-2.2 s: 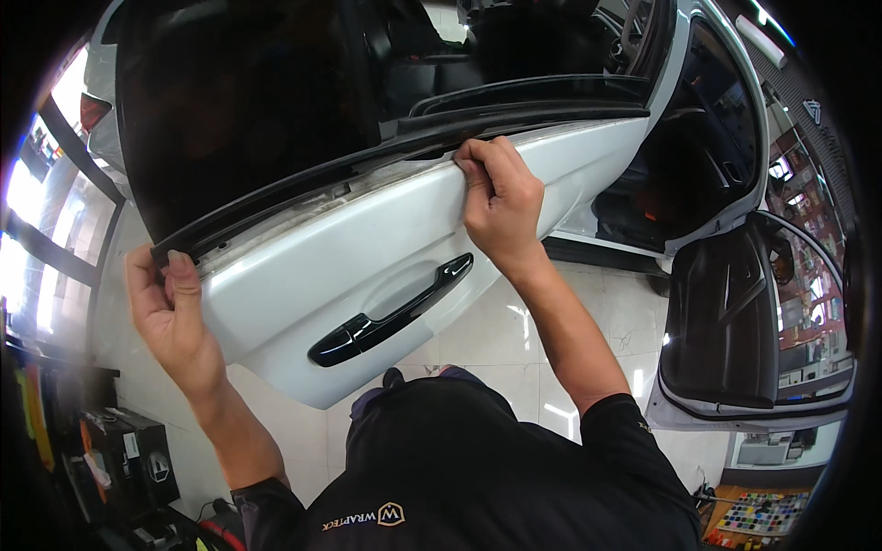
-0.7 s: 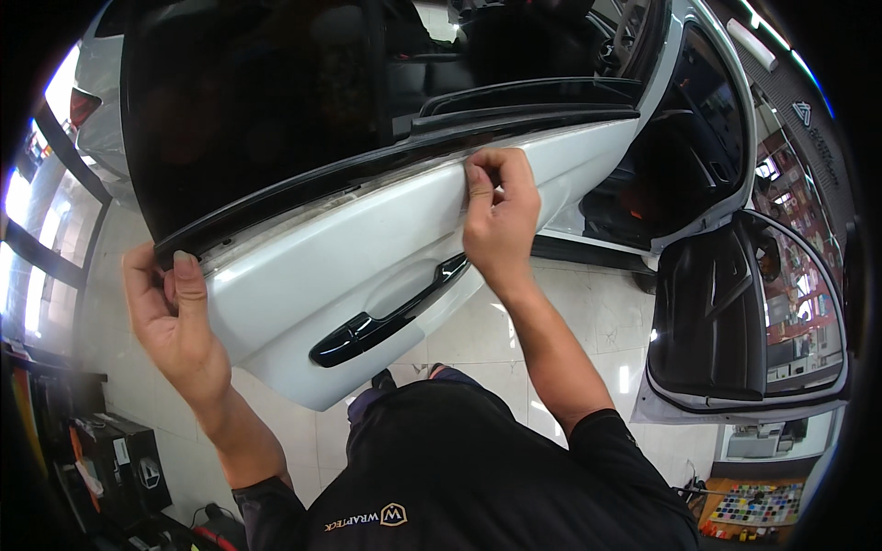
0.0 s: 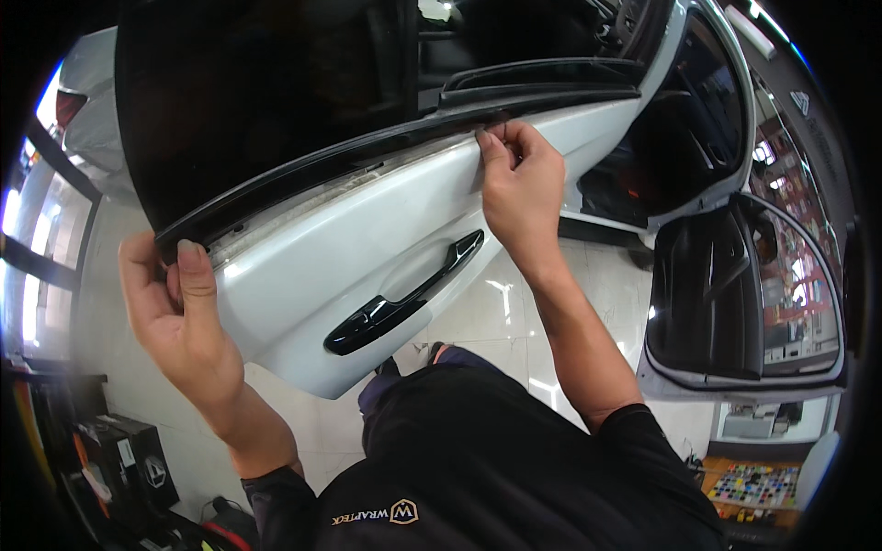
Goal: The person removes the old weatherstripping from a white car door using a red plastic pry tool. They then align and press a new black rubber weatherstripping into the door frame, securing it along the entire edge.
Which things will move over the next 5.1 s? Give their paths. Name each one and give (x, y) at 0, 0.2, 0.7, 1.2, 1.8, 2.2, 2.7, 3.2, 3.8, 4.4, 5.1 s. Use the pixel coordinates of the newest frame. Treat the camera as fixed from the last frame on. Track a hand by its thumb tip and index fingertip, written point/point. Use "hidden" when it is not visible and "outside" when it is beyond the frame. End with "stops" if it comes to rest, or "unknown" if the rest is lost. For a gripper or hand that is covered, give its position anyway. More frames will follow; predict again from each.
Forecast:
black window weatherstrip: (393, 141) (385, 141) (378, 138) (392, 141) (420, 123) (414, 18) (440, 29) (463, 31) (466, 51) (466, 48) (462, 44)
small black clip: hidden hidden hidden hidden hidden hidden hidden (392, 546) (414, 514) (424, 521) (448, 537)
left hand: (186, 237)/(176, 228) (192, 238)/(176, 225) (179, 243)/(166, 227) (188, 247)/(173, 227) (177, 344)/(169, 311) (339, 478)/(344, 476) (411, 533)/(404, 537) (394, 538)/(388, 550) (424, 504)/(405, 520) (435, 524)/(416, 518) (456, 544)/(432, 529)
right hand: (484, 136)/(485, 141) (488, 129)/(487, 136) (468, 142)/(465, 145) (491, 147)/(491, 134) (509, 132)/(504, 120) (498, 82)/(503, 92) (481, 74)/(476, 66) (489, 80)/(489, 60) (492, 99)/(492, 76) stops

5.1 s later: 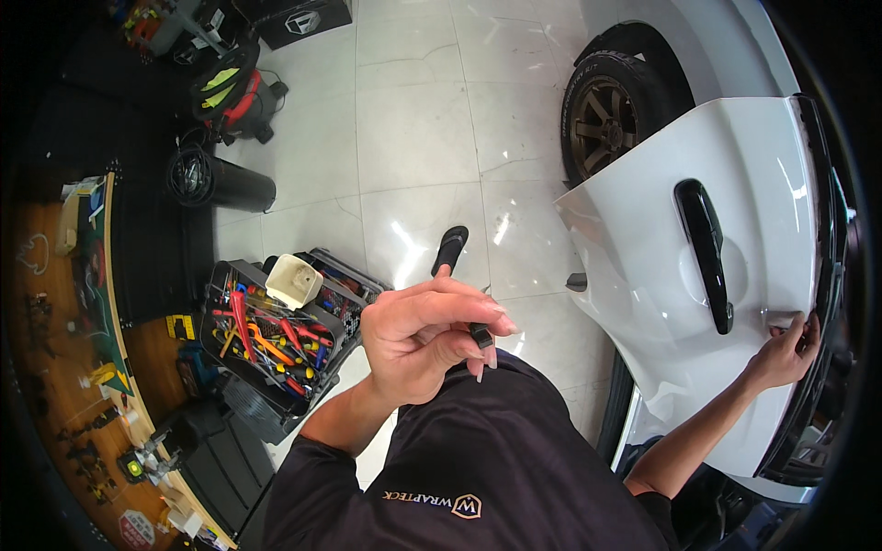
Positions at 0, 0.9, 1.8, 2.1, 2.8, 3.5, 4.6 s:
black window weatherstrip: (828, 287) (814, 253) (815, 312) (805, 281) (781, 313) (809, 300) (819, 201)
small black clip: (481, 335) (512, 250) (575, 79) (596, 94) hidden hidden hidden
white rear car door: (765, 264) (747, 243) (736, 222) (756, 245) stops
left hand: (469, 351)/(491, 305) (518, 257)/(513, 235) (576, 79)/(576, 80) (594, 97)/(602, 94) (690, 303)/(689, 312) (793, 292)/(794, 304) (793, 319)/(802, 323)
right hand: (804, 314)/(812, 313) (807, 266)/(821, 275) (811, 306)/(824, 309) (804, 317)/(833, 330) (790, 329)/(822, 343) (802, 302)/(820, 317) (793, 288)/(817, 323)

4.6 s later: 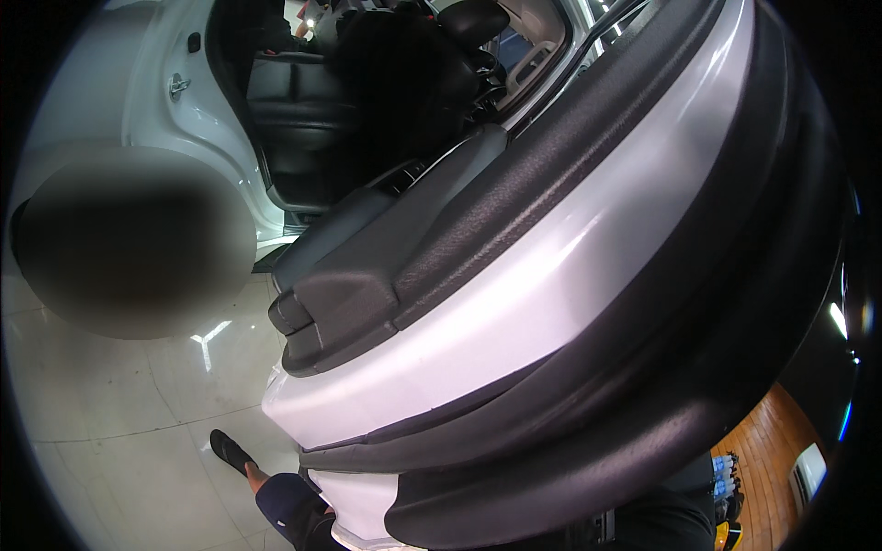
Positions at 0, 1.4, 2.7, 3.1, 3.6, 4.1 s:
black window weatherstrip: (601, 528) (588, 481) (533, 238) (533, 238) (533, 238) (540, 208)
white rear car door: (420, 365) (420, 365) (420, 365) (420, 365) (453, 292) (484, 259)
left hand: (536, 327)/(543, 305) (549, 336)/(556, 311) outside outside (476, 400)/(479, 375) (483, 262)/(503, 240)
right hand: (520, 340)/(566, 294) (528, 333)/(566, 286) (468, 304)/(465, 295) (453, 334)/(451, 339) (487, 240)/(497, 223) (484, 259)/(487, 246)

